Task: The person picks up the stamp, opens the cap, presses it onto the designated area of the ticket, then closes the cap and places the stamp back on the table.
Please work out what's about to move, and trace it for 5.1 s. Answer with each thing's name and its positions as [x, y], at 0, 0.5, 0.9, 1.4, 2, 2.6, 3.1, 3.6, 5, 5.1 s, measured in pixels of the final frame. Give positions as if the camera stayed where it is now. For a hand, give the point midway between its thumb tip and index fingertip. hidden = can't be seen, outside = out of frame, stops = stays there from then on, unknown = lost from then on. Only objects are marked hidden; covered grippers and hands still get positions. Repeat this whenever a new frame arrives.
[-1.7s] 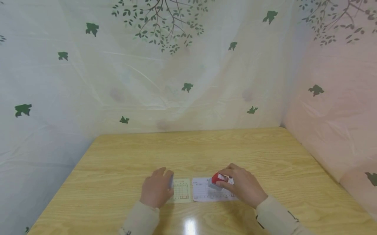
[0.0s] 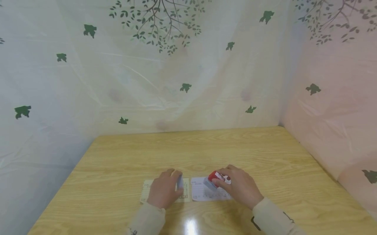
grey stamp cap: [180, 182] [183, 182] [184, 182] [186, 183] [189, 184] [190, 184] [194, 180] stops
left hand: [182, 181] [184, 181] [186, 181] [189, 181] [191, 183] [193, 182] [197, 179] [197, 178] unknown

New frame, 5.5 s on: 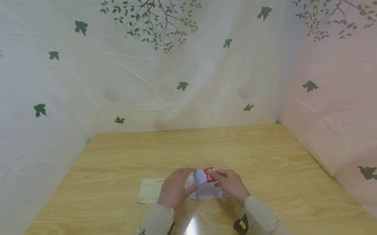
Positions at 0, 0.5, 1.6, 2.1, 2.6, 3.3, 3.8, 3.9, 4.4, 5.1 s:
red and grey stamp: [206, 176] [206, 174] [210, 178] [212, 177] [215, 176] [220, 176] [224, 175] [225, 175] [228, 175] [233, 176]
grey stamp cap: [196, 178] [197, 175] [202, 178] [206, 180] [209, 180] [216, 180] [219, 179] [220, 180] [224, 180] [228, 180]
left hand: [198, 177] [199, 175] [202, 180] [196, 182] [190, 182] [185, 181] [182, 180] [181, 180] [179, 180] [176, 181]
right hand: [209, 172] [208, 172] [212, 175] [214, 172] [215, 173] [221, 172] [225, 172] [225, 172] [228, 172] [232, 172]

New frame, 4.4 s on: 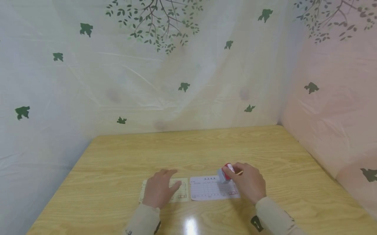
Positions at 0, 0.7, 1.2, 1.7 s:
red and grey stamp: [226, 172] [230, 173] [235, 173] [238, 173]
grey stamp cap: [221, 176] [226, 177] [230, 177] [233, 177]
right hand: [226, 169] [230, 170] [234, 170] [237, 170]

